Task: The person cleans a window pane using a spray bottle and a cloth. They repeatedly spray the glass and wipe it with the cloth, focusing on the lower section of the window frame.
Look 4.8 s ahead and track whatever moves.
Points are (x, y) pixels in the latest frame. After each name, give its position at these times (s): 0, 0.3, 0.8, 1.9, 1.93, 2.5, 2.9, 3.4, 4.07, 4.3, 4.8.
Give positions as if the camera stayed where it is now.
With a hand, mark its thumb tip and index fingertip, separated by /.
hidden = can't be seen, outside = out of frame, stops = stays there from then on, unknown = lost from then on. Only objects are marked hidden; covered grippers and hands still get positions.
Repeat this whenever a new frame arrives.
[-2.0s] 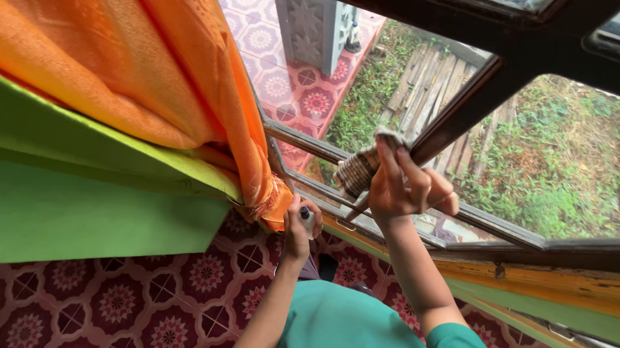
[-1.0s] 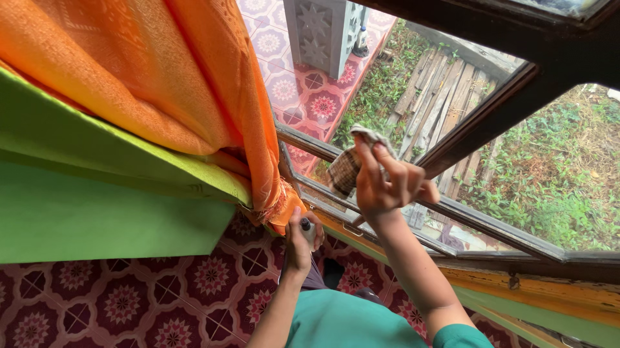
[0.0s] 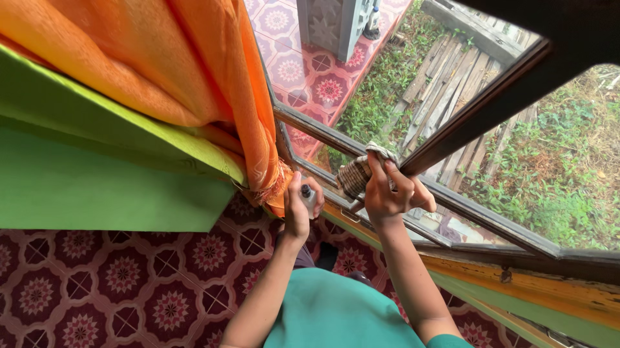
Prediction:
checked brown and white cloth: (360, 172) (365, 177) (354, 171) (358, 165) (355, 165) (352, 173) (326, 161) (327, 157) (325, 156) (298, 139) (313, 157)
small clear spray bottle with black nozzle: (307, 198) (307, 196) (300, 196) (292, 190) (293, 191) (286, 196) (289, 196) (286, 196) (278, 200) (273, 202) (274, 203)
left hand: (294, 176)/(316, 202) (293, 174)/(315, 200) (286, 174)/(308, 198) (278, 168)/(299, 192) (278, 168)/(300, 193) (272, 175)/(294, 196) (275, 172)/(296, 196) (274, 173)/(293, 199) (269, 177)/(285, 203) (263, 179)/(280, 205) (265, 180)/(280, 207)
right hand: (373, 155)/(371, 157) (385, 158)/(382, 159) (366, 161)/(365, 161) (379, 152)/(376, 154) (379, 151)/(375, 152) (367, 153)/(369, 158) (330, 151)/(330, 152) (344, 142)/(349, 138) (344, 139)/(339, 134) (313, 122)/(304, 114) (317, 143)/(314, 133)

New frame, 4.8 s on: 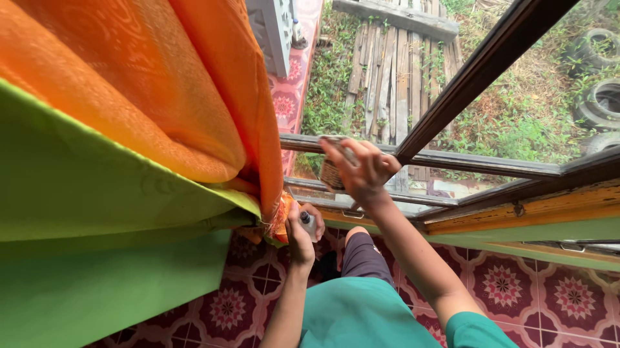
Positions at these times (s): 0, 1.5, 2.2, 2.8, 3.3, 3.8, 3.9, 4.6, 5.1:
checked brown and white cloth: (333, 164) (367, 151) (355, 147) (366, 139) (355, 155) (352, 138) (354, 138) (384, 114) (407, 113)
small clear spray bottle with black nozzle: (308, 223) (323, 204) (316, 205) (313, 211) (317, 216) (324, 214) (324, 214) (335, 207) (339, 203)
left hand: (292, 205)/(315, 225) (309, 194)/(332, 203) (306, 196)/(327, 206) (299, 200)/(323, 213) (302, 204)/(326, 218) (309, 201)/(333, 213) (308, 200)/(333, 212) (320, 194)/(345, 207) (325, 190)/(348, 204)
right hand: (331, 150)/(326, 142) (392, 128)/(397, 123) (367, 126)/(374, 123) (390, 117)/(394, 114) (377, 133)/(382, 136) (377, 109)/(384, 103) (375, 111)/(381, 105) (419, 87)/(427, 74) (457, 88)/(473, 79)

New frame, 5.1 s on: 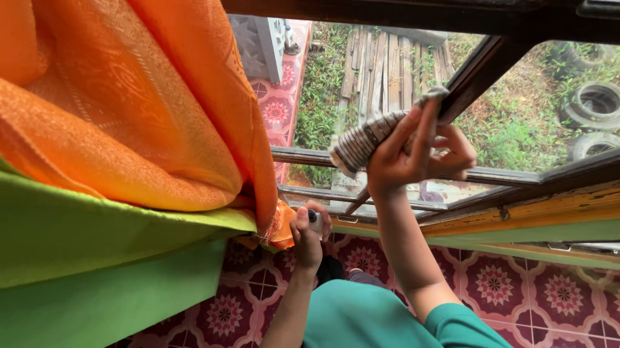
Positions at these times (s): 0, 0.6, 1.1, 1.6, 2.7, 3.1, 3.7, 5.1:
checked brown and white cloth: (372, 136) (362, 130) (368, 130) (360, 145) (303, 129) (309, 158) (279, 141) (358, 163)
small clear spray bottle with black nozzle: (315, 221) (312, 220) (311, 216) (312, 218) (302, 220) (302, 219) (294, 223) (319, 200)
left hand: (300, 209)/(325, 221) (297, 207)/(322, 218) (295, 205)/(320, 215) (298, 207)/(322, 218) (284, 209)/(310, 217) (286, 208)/(311, 220) (276, 211)/(304, 226) (309, 187)/(330, 200)
right hand: (418, 112)/(432, 103) (402, 104)/(411, 93) (414, 101)/(429, 90) (398, 119)/(411, 109) (306, 103)/(316, 99) (305, 135)/(310, 133) (265, 114)/(279, 112) (376, 129)/(384, 130)

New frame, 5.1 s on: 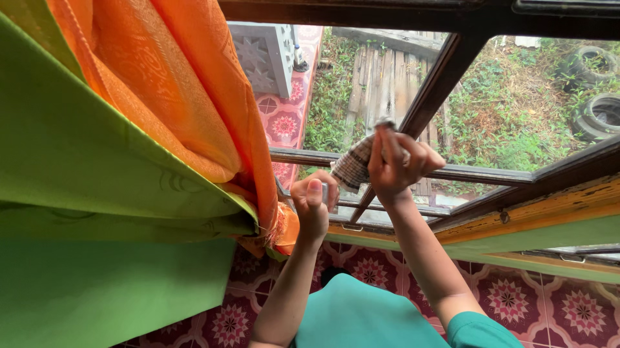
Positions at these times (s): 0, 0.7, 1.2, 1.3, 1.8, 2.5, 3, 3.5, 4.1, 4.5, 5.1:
checked brown and white cloth: (359, 159) (370, 141) (347, 132) (354, 128) (366, 111) (357, 106) (362, 109) (355, 104) (298, 105) (338, 121) (338, 153)
small clear spray bottle with black nozzle: (323, 194) (316, 193) (310, 192) (309, 191) (309, 192) (303, 185) (299, 193) (296, 196) (299, 204) (304, 207) (309, 215)
left hand: (312, 181)/(333, 196) (304, 180)/(327, 196) (298, 179)/(321, 193) (297, 178)/(321, 194) (295, 178)/(318, 196) (289, 172)/(314, 188) (285, 180)/(310, 197) (282, 183)/(307, 200) (284, 194)/(311, 208) (290, 197)/(315, 211) (296, 205)/(321, 216)
right hand: (376, 128)/(384, 128) (400, 109)/(407, 104) (357, 105)/(365, 99) (380, 98)/(385, 90) (406, 74)/(417, 64) (392, 74)/(409, 55) (396, 71)/(423, 55) (402, 58)/(425, 34) (309, 71)/(304, 51) (365, 90)/(368, 88) (347, 124)/(349, 116)

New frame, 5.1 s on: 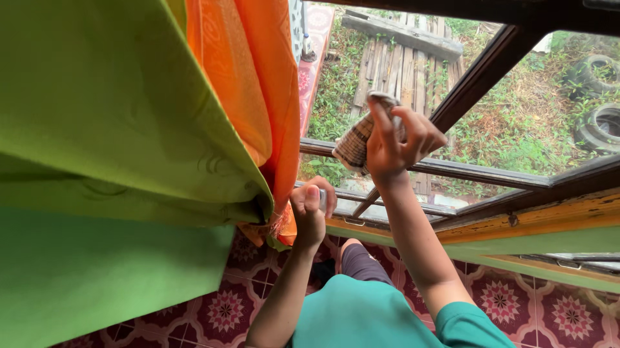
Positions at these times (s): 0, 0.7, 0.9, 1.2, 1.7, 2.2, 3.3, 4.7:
checked brown and white cloth: (358, 138) (357, 114) (336, 102) (326, 113) (311, 113) (364, 164) (464, 207) (423, 191)
small clear spray bottle with black nozzle: (321, 200) (319, 204) (315, 205) (313, 203) (310, 191) (329, 179) (418, 210) (393, 219)
left hand: (310, 189)/(332, 203) (307, 193)/(329, 208) (304, 196)/(326, 209) (299, 194)/(325, 207) (299, 180)/(321, 193) (317, 163)/(339, 182) (416, 195)/(418, 217) (383, 203)/(397, 221)
right hand: (371, 109)/(374, 101) (389, 82)/(397, 70) (347, 61)/(355, 43) (336, 72)/(338, 57) (310, 76)/(293, 62) (367, 142)/(364, 137) (486, 188)/(493, 182) (433, 171)/(430, 167)

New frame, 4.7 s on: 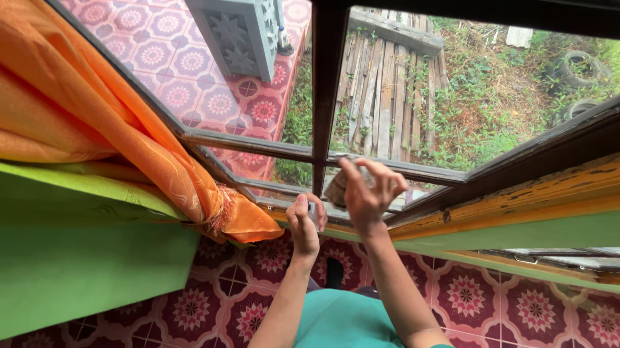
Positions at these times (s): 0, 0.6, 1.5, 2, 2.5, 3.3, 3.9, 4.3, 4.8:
checked brown and white cloth: (338, 184) (319, 172) (401, 183) (432, 192) (441, 182) (424, 183) (417, 178) (453, 175) (459, 168)
small clear spray bottle with black nozzle: (312, 213) (306, 205) (353, 206) (370, 212) (379, 210) (383, 207) (380, 202) (380, 199) (378, 192)
left hand: (300, 196)/(318, 214) (293, 189)/(313, 208) (344, 188)/(356, 208) (361, 193)/(373, 214) (375, 193)/(382, 215) (380, 191)/(389, 212) (373, 185)/(384, 206) (373, 182)/(385, 204) (371, 175)/(382, 196)
right hand: (349, 164)/(344, 160) (328, 159)/(329, 153) (411, 176)/(410, 172) (460, 178)/(463, 182) (475, 167)/(479, 168) (445, 168)/(449, 169) (435, 161)/(439, 160) (498, 162)/(509, 158) (505, 154)/(518, 149)

